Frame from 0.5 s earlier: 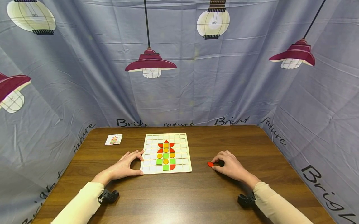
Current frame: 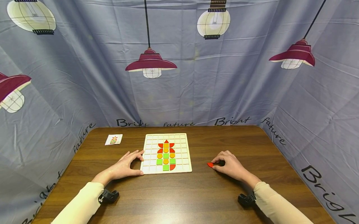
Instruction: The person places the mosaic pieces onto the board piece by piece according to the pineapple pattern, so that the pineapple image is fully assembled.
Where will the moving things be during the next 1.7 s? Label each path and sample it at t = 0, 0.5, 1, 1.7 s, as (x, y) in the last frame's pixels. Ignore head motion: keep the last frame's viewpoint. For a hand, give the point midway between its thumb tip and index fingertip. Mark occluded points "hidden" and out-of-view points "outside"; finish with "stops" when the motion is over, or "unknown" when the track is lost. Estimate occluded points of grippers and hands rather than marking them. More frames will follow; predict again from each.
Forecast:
red quarter-circle mosaic piece: (210, 165) (206, 163) (178, 160) (159, 167)
right hand: (216, 166) (211, 164) (183, 163) (165, 169)

